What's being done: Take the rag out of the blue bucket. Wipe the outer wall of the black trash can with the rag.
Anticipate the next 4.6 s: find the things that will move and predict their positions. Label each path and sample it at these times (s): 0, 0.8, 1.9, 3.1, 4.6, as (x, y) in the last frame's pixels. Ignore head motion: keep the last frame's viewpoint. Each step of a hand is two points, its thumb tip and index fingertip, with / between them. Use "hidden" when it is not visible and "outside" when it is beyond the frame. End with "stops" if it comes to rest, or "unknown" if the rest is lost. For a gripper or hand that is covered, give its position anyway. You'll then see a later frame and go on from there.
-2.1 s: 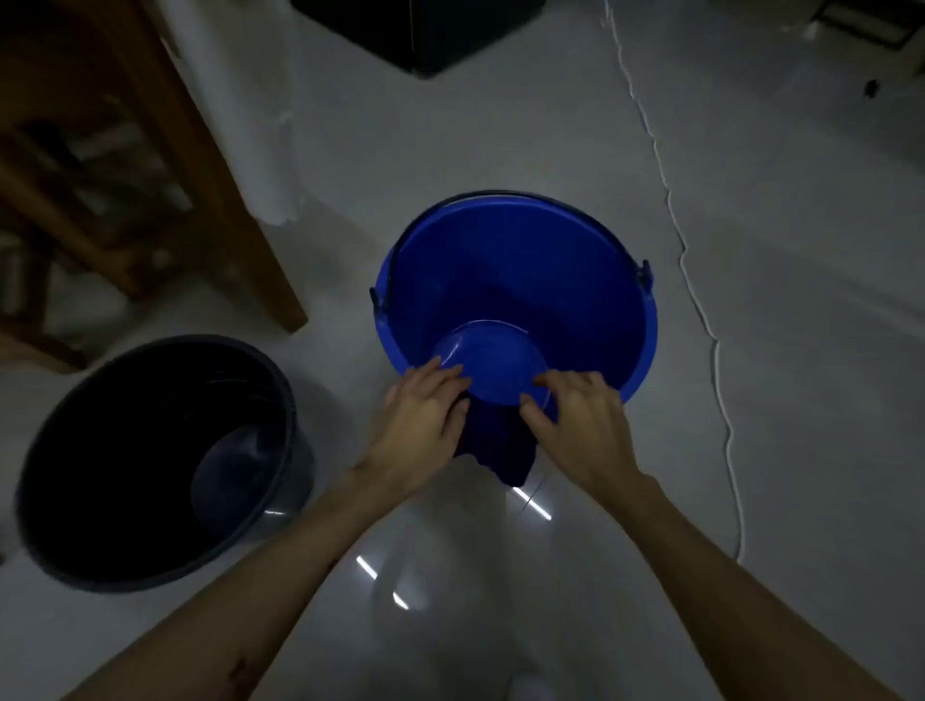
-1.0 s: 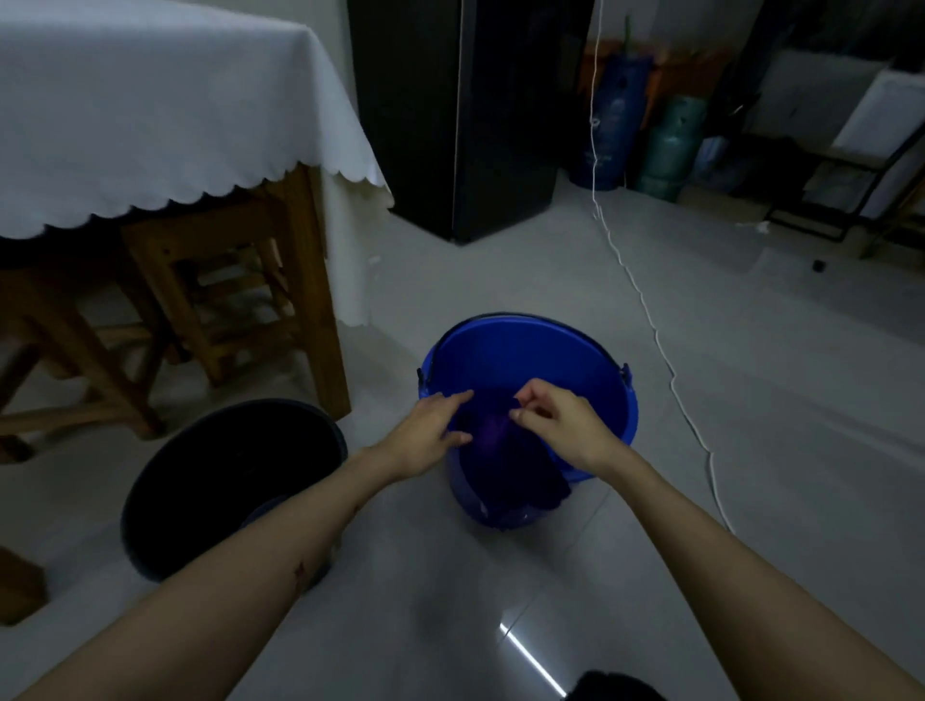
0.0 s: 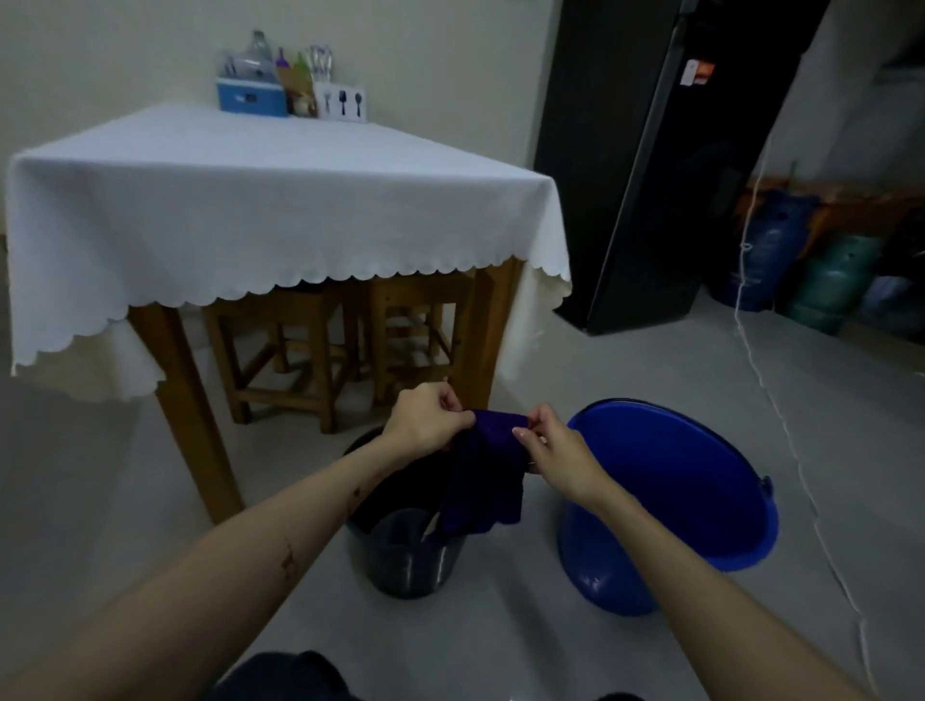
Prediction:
purple rag: (481, 470) (494, 454) (505, 436) (441, 473) (434, 525)
left hand: (472, 418)/(461, 416) (425, 497)/(422, 500) (421, 440)/(433, 433) (426, 440)/(439, 428) (425, 426)/(436, 421)
right hand: (514, 427)/(519, 433) (498, 442)/(507, 430) (514, 425)/(523, 410) (443, 493)/(437, 472) (434, 533)/(415, 527)

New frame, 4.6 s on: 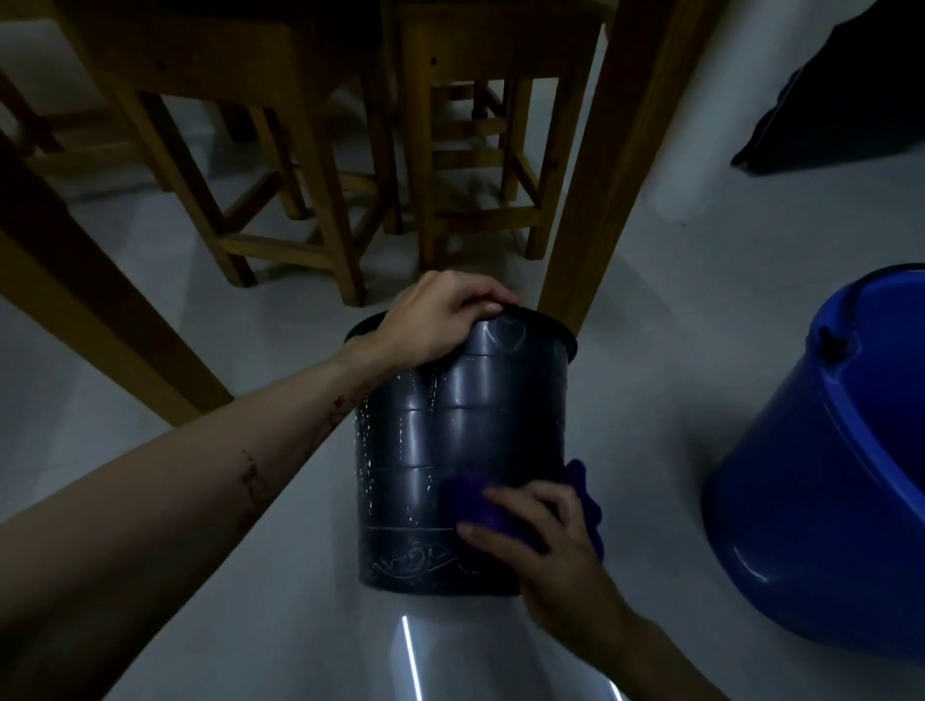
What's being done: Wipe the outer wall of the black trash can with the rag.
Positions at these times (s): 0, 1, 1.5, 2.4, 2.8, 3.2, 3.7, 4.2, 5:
purple rag: (506, 509) (572, 442) (547, 508) (537, 504) (598, 352) (535, 473) (560, 347) (600, 408) (610, 349)
black trash can: (462, 448) (502, 439) (503, 434) (494, 427) (501, 437) (496, 427) (506, 399) (519, 397) (510, 387)
left hand: (495, 302)/(519, 293) (534, 293)/(555, 281) (557, 292)/(552, 275) (542, 284)/(545, 274) (503, 308)/(520, 283) (501, 302)/(514, 262) (527, 272)/(545, 248) (546, 271)/(562, 251) (505, 252)/(531, 251)
right hand: (507, 525)/(466, 511) (591, 465)/(583, 415) (532, 527)/(498, 512) (531, 514)/(489, 507) (598, 376)/(610, 328) (531, 497)/(485, 476) (574, 369)/(565, 321) (619, 426)/(605, 392) (619, 371)/(635, 319)

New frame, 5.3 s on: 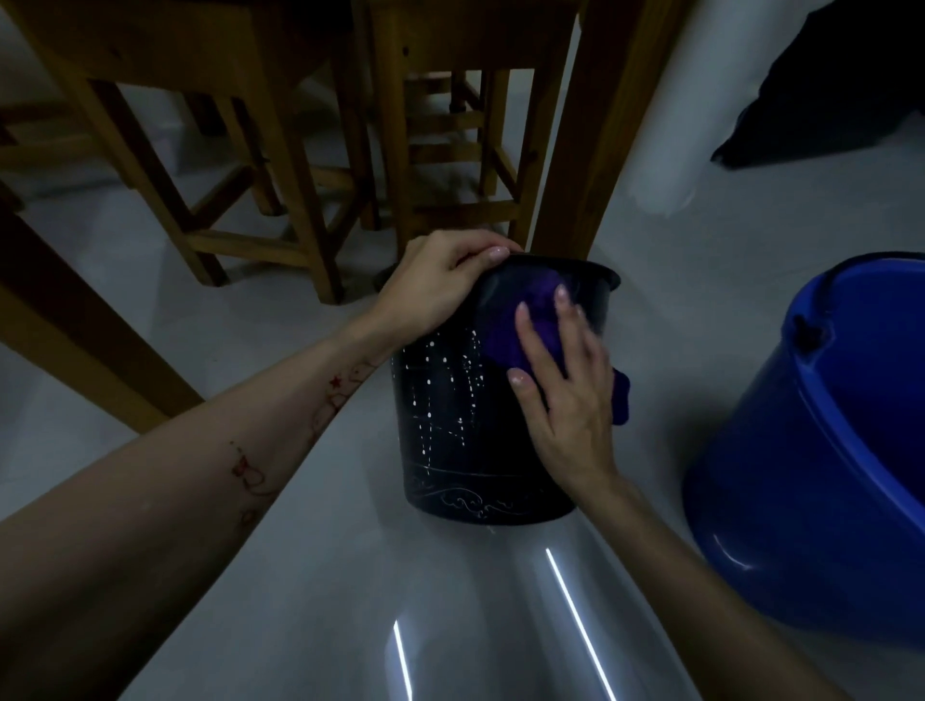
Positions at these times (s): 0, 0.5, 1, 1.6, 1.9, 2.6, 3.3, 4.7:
purple rag: (532, 330) (554, 402) (525, 422) (587, 310) (510, 399) (546, 322) (562, 416) (532, 482)
black trash can: (496, 390) (497, 390) (503, 393) (494, 402) (485, 418) (492, 415) (487, 416) (514, 384)
left hand: (499, 249)/(520, 248) (509, 248)/(528, 248) (526, 253)/(541, 253) (513, 255)/(521, 262) (511, 266)/(516, 270) (507, 263)/(520, 269) (499, 267)/(497, 290) (528, 246)/(539, 253)
right hand: (517, 361)/(528, 304) (569, 428)/(548, 392) (492, 449)/(485, 413) (583, 343)/(594, 297) (494, 421)/(486, 380) (543, 347)/(541, 307) (574, 448)/(556, 410) (514, 514)/(484, 493)

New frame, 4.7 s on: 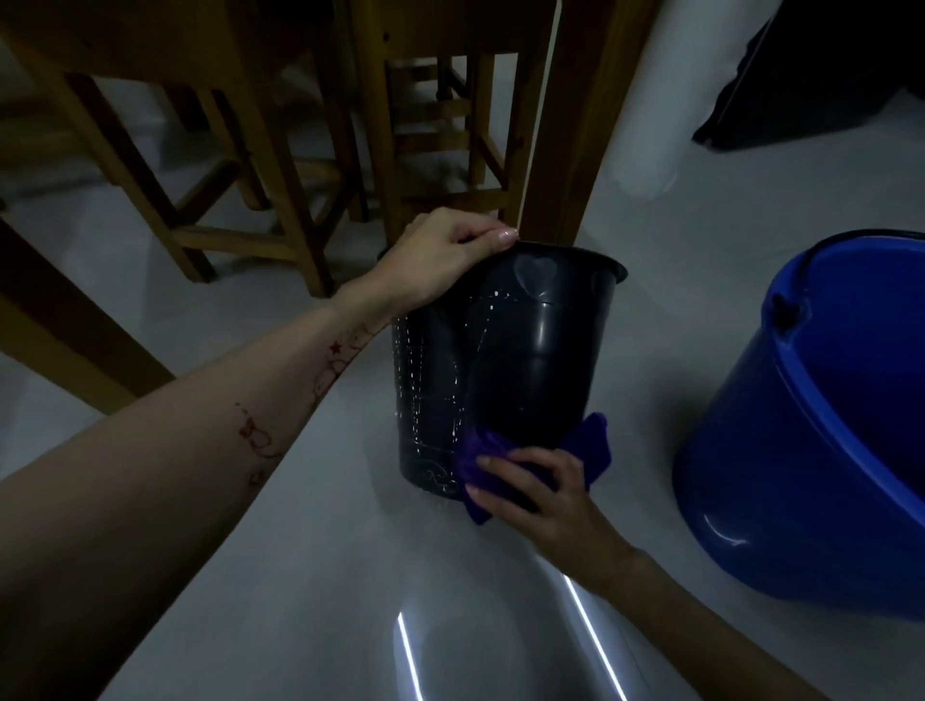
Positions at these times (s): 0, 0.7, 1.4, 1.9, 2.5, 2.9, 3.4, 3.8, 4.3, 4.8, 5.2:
purple rag: (520, 465) (554, 309) (574, 306) (530, 468) (565, 298) (538, 439) (616, 316) (534, 303) (542, 474) (559, 317) (562, 418)
black trash can: (500, 369) (504, 373) (503, 375) (509, 371) (517, 378) (519, 373) (510, 371) (507, 377) (504, 370) (503, 381) (501, 380)
left hand: (509, 231)/(521, 238) (494, 230)/(498, 265) (503, 226)/(502, 264) (512, 229)/(517, 260) (512, 226)/(507, 265) (514, 224)/(504, 267) (495, 206)/(503, 243) (490, 237)/(510, 247) (482, 222)/(499, 221) (465, 248)/(464, 281) (462, 247)/(465, 278)
right hand: (504, 496)/(473, 477) (544, 334)/(544, 294) (572, 337)/(568, 297) (504, 496)/(476, 481) (562, 321)/(560, 286) (508, 461)/(488, 446) (623, 334)/(631, 297) (522, 328)/(515, 293) (548, 487)/(511, 478) (557, 345)/(558, 304) (578, 441)/(549, 415)

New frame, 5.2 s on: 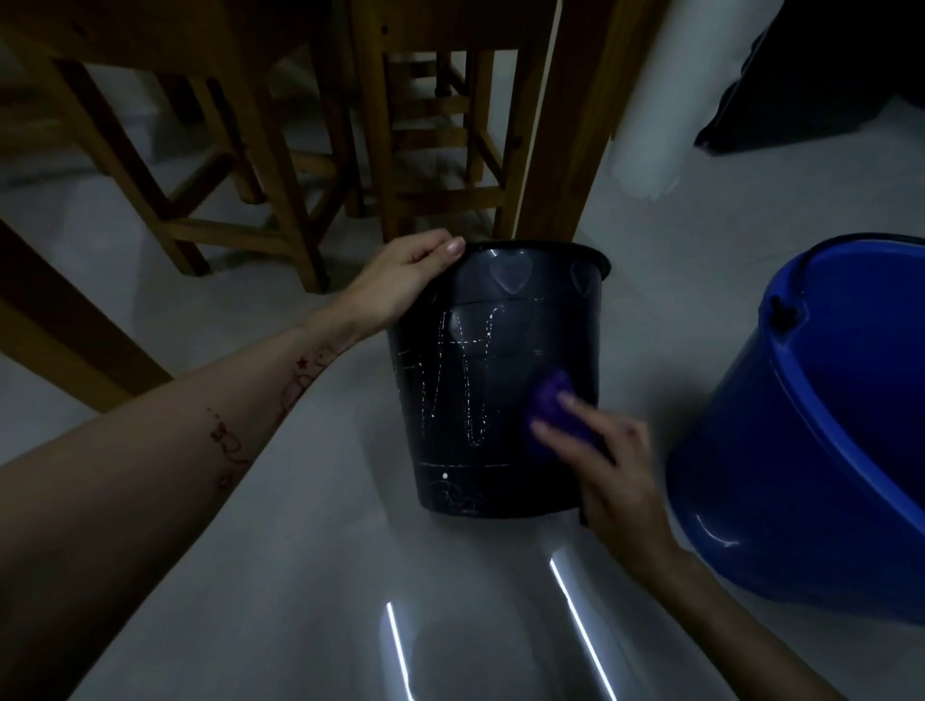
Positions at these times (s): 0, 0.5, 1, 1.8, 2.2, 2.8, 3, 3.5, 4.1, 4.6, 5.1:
purple rag: (558, 416) (523, 342) (576, 401) (542, 449) (612, 318) (524, 462) (541, 443) (543, 303) (562, 416) (525, 343) (526, 341)
black trash can: (497, 377) (501, 379) (520, 375) (519, 371) (499, 379) (504, 378) (496, 368) (505, 375) (500, 378) (475, 409) (464, 422)
left hand: (460, 242)/(462, 273) (484, 236)/(489, 267) (455, 222)/(470, 254) (504, 220)/(490, 263) (506, 223)/(496, 258) (509, 217)/(496, 259) (448, 220)/(454, 255) (482, 230)/(491, 254) (489, 226)/(492, 256) (520, 254)/(517, 275) (523, 269)/(512, 288)
right hand: (574, 440)/(545, 413) (506, 362)/(490, 331) (585, 428)/(564, 395) (511, 472)/(491, 445) (616, 339)/(611, 302) (495, 481)/(474, 460) (556, 466)/(522, 445) (536, 324)/(530, 290) (574, 443)/(547, 415) (521, 369)/(511, 335) (527, 360)/(517, 331)

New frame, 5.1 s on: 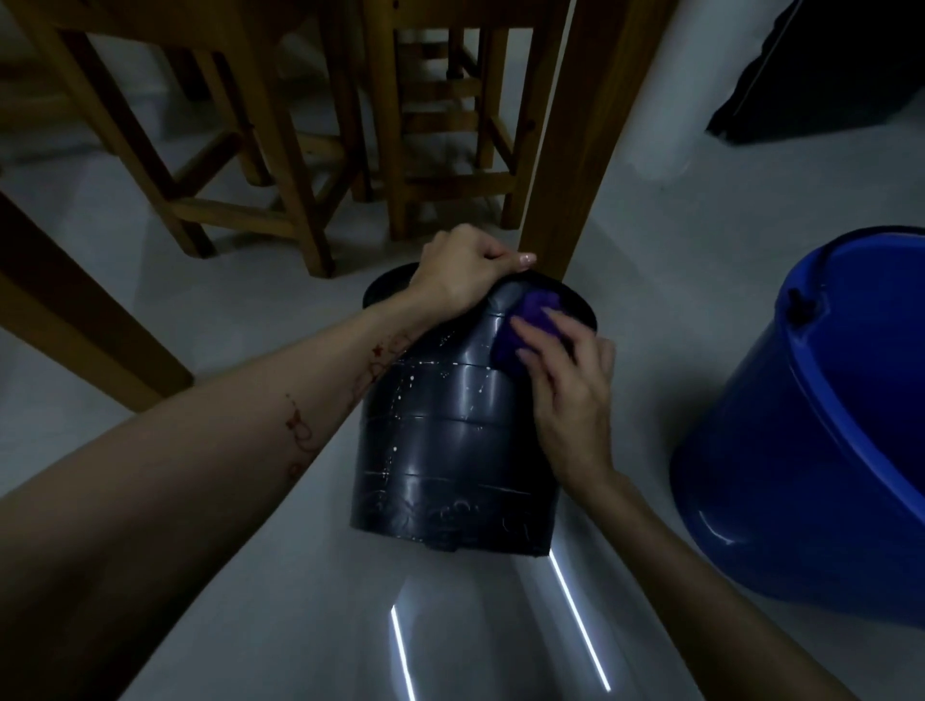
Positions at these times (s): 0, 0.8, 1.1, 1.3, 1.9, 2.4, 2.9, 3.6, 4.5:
purple rag: (532, 330) (527, 305) (493, 469) (571, 360) (522, 465) (515, 399) (595, 276) (585, 315) (536, 336)
black trash can: (467, 411) (471, 380) (476, 372) (476, 380) (491, 364) (497, 369) (513, 372) (510, 375) (506, 365)
left hand: (532, 256)/(519, 275) (467, 226)/(465, 262) (498, 217)/(485, 254) (506, 219)/(494, 252) (515, 205)/(509, 235) (520, 205)/(511, 230) (480, 198)/(464, 266) (470, 204)/(453, 259) (472, 234)/(516, 204)
right hand: (533, 350)/(523, 319) (528, 320)/(523, 288) (466, 490)/(447, 472) (577, 382)/(567, 353) (512, 475)/(495, 460) (488, 416)/(474, 399) (587, 295)/(593, 271) (580, 338)/(574, 317) (517, 349)/(510, 331)

